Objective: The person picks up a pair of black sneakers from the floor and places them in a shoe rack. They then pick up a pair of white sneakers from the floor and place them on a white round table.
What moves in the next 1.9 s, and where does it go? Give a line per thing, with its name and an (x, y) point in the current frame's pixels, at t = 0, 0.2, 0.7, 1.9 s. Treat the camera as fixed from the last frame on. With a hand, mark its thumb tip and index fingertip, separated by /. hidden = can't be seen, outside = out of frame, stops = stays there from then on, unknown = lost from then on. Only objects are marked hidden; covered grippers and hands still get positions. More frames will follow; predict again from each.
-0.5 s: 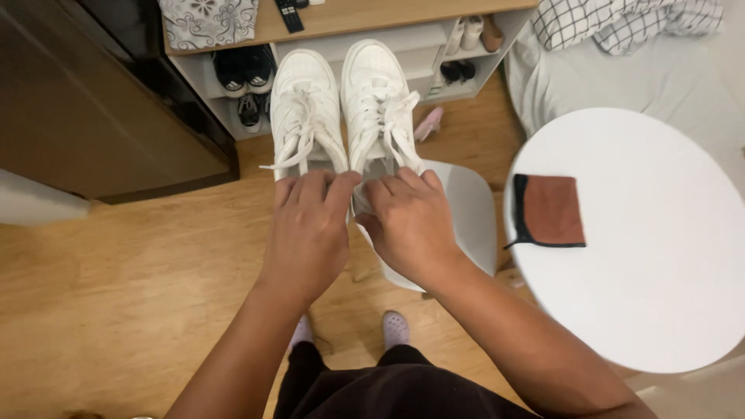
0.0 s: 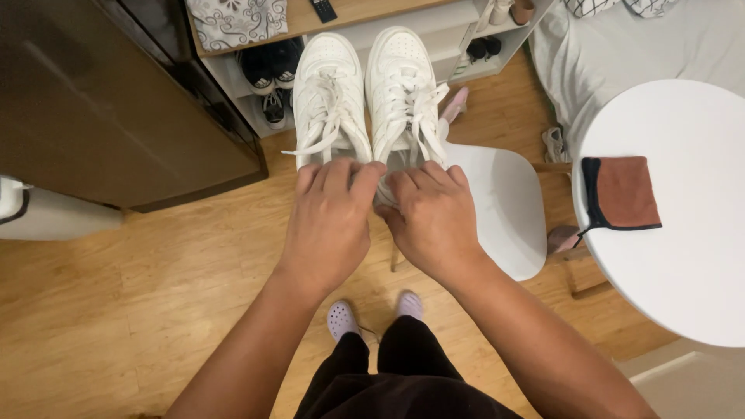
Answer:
white sneaker: (331, 113) (312, 101) (264, 51) (262, 60)
white sneaker: (405, 111) (384, 97) (336, 48) (295, 56)
left hand: (356, 203)/(379, 169) (338, 188)/(360, 153) (297, 139)/(313, 102) (283, 99)/(284, 92)
right hand: (384, 212)/(392, 190) (367, 198)/(373, 175) (329, 148)/(329, 124) (296, 101)/(294, 90)

